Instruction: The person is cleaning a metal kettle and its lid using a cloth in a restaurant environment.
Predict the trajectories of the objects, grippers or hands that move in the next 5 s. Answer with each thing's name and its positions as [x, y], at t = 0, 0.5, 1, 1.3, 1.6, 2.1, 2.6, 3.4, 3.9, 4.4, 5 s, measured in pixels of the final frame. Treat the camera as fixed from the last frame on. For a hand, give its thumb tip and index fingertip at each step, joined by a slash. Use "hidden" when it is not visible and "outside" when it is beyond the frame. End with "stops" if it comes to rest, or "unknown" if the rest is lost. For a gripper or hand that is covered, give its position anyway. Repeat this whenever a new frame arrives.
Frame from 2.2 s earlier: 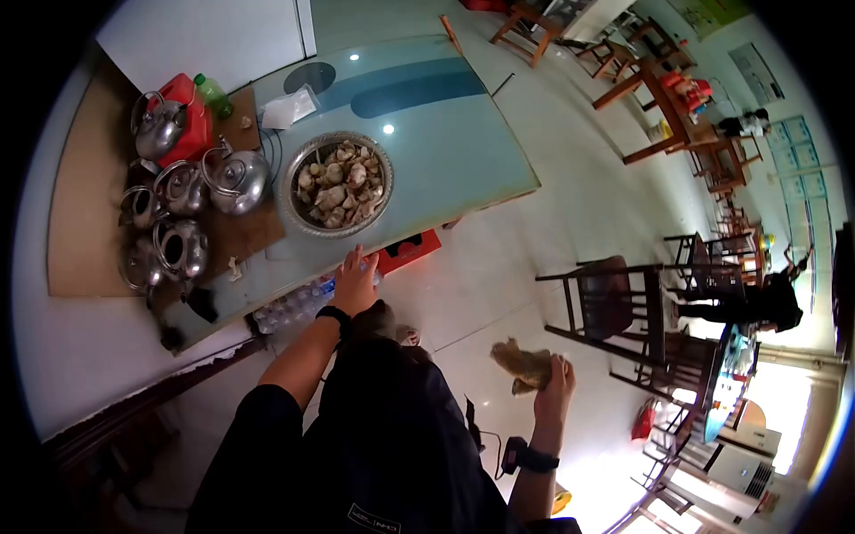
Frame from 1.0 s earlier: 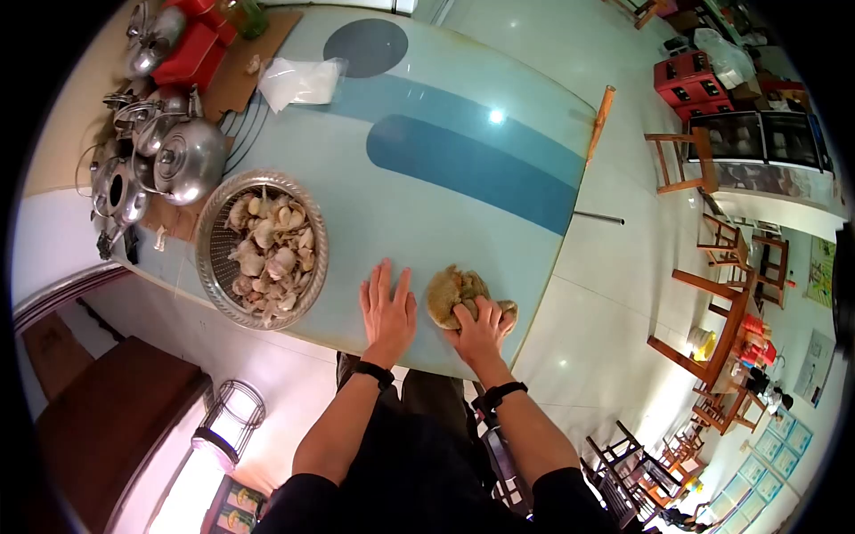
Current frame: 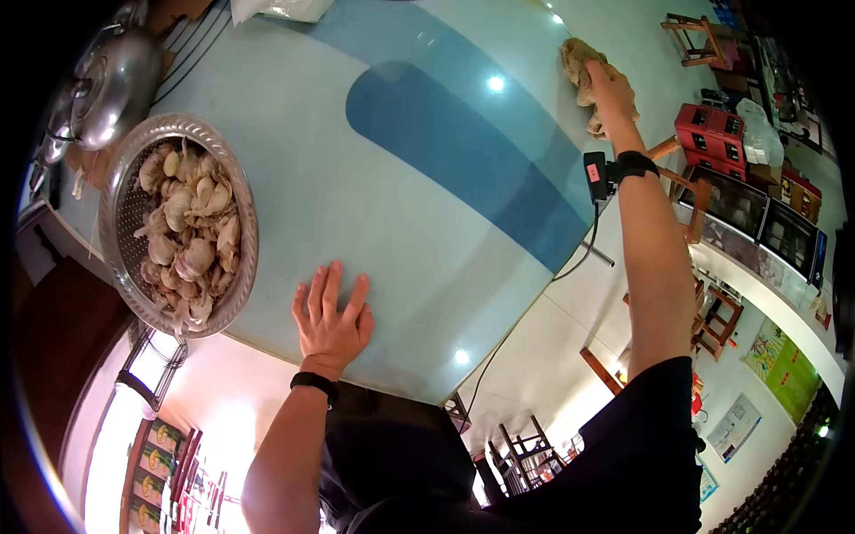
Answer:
brown cleaning cloth: [585, 73] [431, 368] [532, 179] [575, 51] [562, 19] [432, 249] [397, 154] [327, 172] [470, 233] [373, 285] [303, 349]
left hand: [361, 300]/[363, 274] [364, 302]/[366, 272] [361, 302]/[361, 274] [359, 302]/[359, 275] [358, 304]/[359, 276] [360, 304]/[360, 277] [359, 305]/[357, 277] [356, 306]/[357, 277] [364, 310]/[365, 282] [160, 349]/[166, 344] [84, 397]/[86, 392]
right hand: [590, 60]/[595, 68] [411, 373]/[426, 379] [530, 169]/[543, 177] [580, 37]/[593, 44] [564, 3]/[581, 13] [421, 264]/[428, 255] [382, 142]/[403, 133] [301, 199]/[310, 160] [444, 245]/[480, 220] [283, 260]/[308, 229] [258, 342]/[278, 319]

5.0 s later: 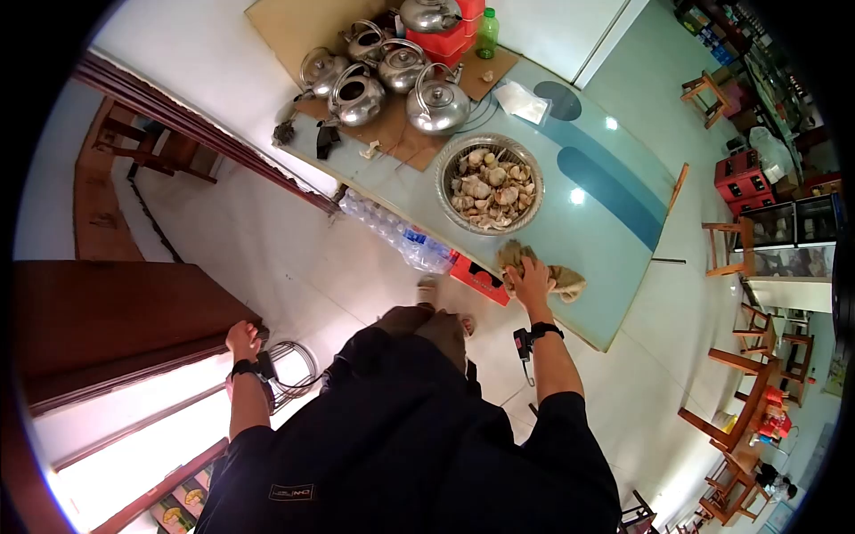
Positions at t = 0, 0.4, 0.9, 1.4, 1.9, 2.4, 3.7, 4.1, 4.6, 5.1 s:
brown cleaning cloth: [537, 271] [536, 327] [486, 323] [446, 248] [487, 240] [511, 229] [494, 210] [455, 207] stops
round metal kettle lid with knob: [438, 97] [438, 97] [438, 97] [438, 97] [438, 97] [438, 97] [438, 97] [438, 97] [439, 89] [454, 122]
metal colander of garlic: [490, 184] [490, 184] [490, 184] [490, 184] [512, 148] [522, 142] stops
left hand: [245, 316]/[247, 316] [275, 284]/[278, 285] [301, 250]/[304, 252] [288, 231]/[292, 235] [292, 244]/[296, 248] [297, 247]/[301, 246] [300, 255]/[303, 255] [288, 270]/[290, 267] [286, 282]/[288, 279] [284, 259]/[288, 257]
right hand: [509, 265]/[522, 256] [544, 315]/[546, 318] [501, 305]/[509, 307] [448, 241]/[465, 238] [487, 208]/[504, 199] [499, 204]/[512, 201] [452, 185]/[461, 195] [437, 110]/[441, 109] [441, 85]/[454, 83] [466, 115]/[458, 117]

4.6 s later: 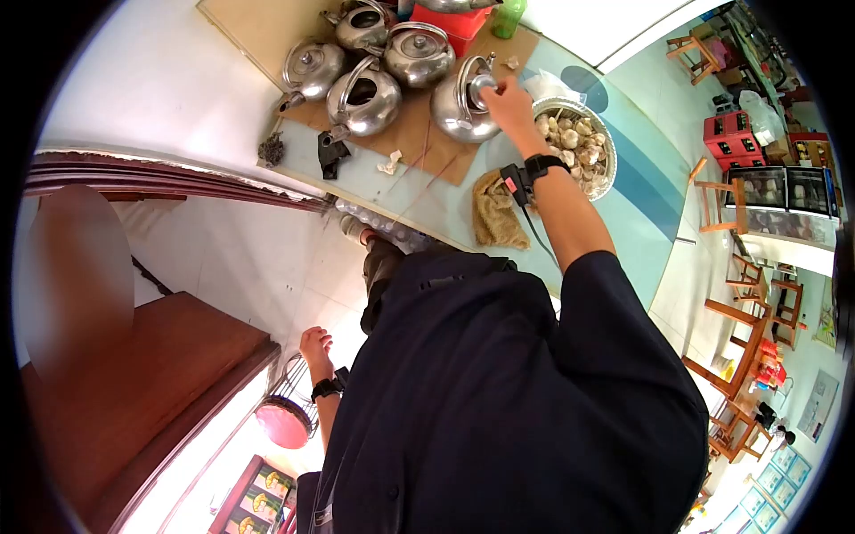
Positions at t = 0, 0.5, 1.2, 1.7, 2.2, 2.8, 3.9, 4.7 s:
brown cleaning cloth: [497, 211] [497, 211] [497, 211] [497, 211] [497, 211] [497, 211] [502, 203] [542, 221]
round metal kettle lid with knob: [482, 91] [516, 144] [465, 217] [398, 249] [372, 265] [394, 253] [359, 251] [405, 240]
left hand: [319, 328]/[319, 324] [312, 307]/[316, 303] [395, 273]/[392, 248] [385, 266]/[375, 251] [368, 277]/[353, 264] [397, 295]/[363, 213] [388, 276]/[352, 219] [429, 272]/[408, 205]
right hand: [487, 87]/[500, 84] [533, 138]/[525, 141] [472, 206]/[447, 189] [410, 260]/[389, 232] [377, 270]/[369, 254] [417, 266]/[406, 240] [544, 195]/[549, 199] [589, 207]/[588, 208]

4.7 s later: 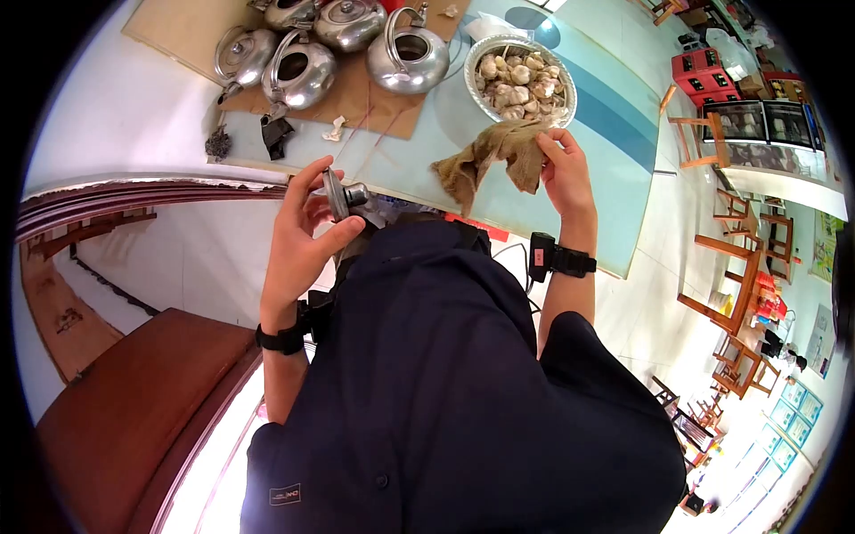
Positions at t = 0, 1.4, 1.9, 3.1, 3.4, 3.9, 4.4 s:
brown cleaning cloth: [497, 156] [467, 109] [349, 126] [373, 141] [319, 156] [365, 142] [415, 151]
round metal kettle lid with knob: [339, 195] [312, 200] [330, 147] [390, 140] [362, 139] [370, 136] [409, 148]
left hand: [362, 220]/[331, 156] [334, 220]/[298, 160] [263, 166]/[351, 87] [421, 173]/[380, 93] [391, 169]/[350, 96] [399, 170]/[361, 91] [432, 183]/[405, 102]
right hand: [545, 132]/[544, 134] [545, 70]/[549, 54] [477, 36]/[478, 14] [441, 69]/[434, 54] [410, 111]/[396, 87] [419, 130]/[418, 95] [435, 122]/[424, 121]

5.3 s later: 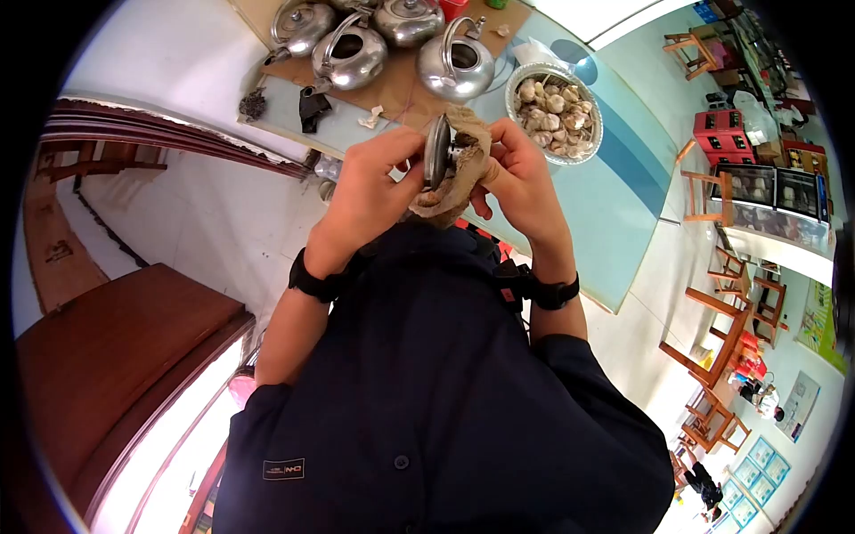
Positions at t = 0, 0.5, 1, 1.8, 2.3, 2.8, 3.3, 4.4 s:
brown cleaning cloth: [461, 171] [464, 172] [464, 190] [478, 130] [471, 142] [453, 153] [457, 147] [444, 129]
round metal kettle lid with knob: [440, 151] [449, 160] [459, 160] [447, 149] [447, 128] [415, 127] [431, 136] [420, 119]
left hand: [422, 158]/[430, 144] [437, 165]/[442, 151] [451, 166]/[455, 153] [465, 155]/[454, 113] [428, 111]/[446, 99] [381, 94]/[410, 81] [414, 103]/[441, 90] [420, 115]/[411, 87]
right hand: [476, 149]/[471, 144] [472, 165]/[468, 143] [485, 144]/[478, 147] [481, 137]/[464, 117] [490, 137]/[476, 119] [478, 133]/[467, 115] [466, 141]/[462, 131] [457, 121]/[448, 111]

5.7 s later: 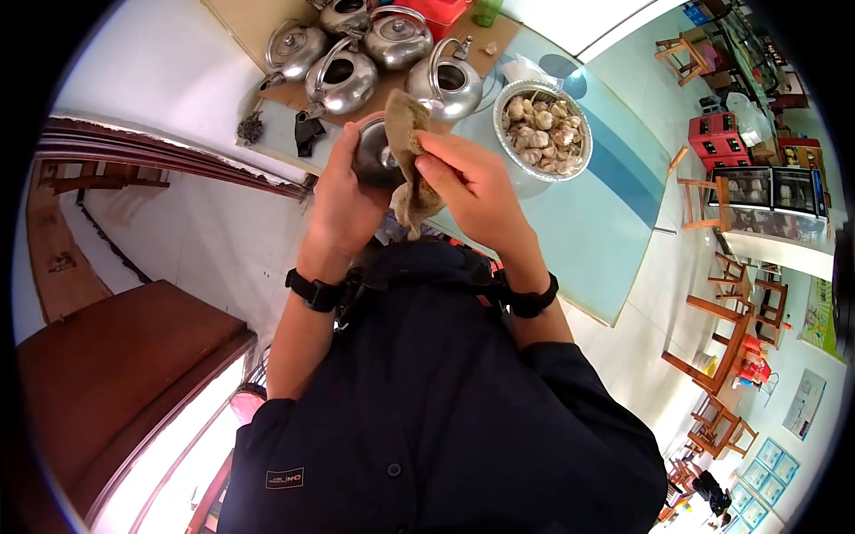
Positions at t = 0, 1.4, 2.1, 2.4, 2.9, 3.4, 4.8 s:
brown cleaning cloth: [410, 158] [390, 175] [407, 178] [405, 170] [384, 142] [364, 148] [375, 180]
round metal kettle lid with knob: [379, 152] [348, 138] [388, 167] [386, 155] [363, 144] [344, 135] [329, 149]
left hand: [347, 123]/[388, 111] [302, 109]/[352, 88] [360, 137]/[396, 130] [375, 139]/[394, 118] [329, 107]/[379, 100] [320, 115]/[358, 101] [290, 125]/[328, 101]
right hand: [426, 162]/[416, 135] [391, 185]/[386, 172] [415, 160]/[412, 141] [408, 164]/[401, 146] [389, 179]/[376, 157] [378, 184]/[366, 162] [391, 163]/[382, 152]

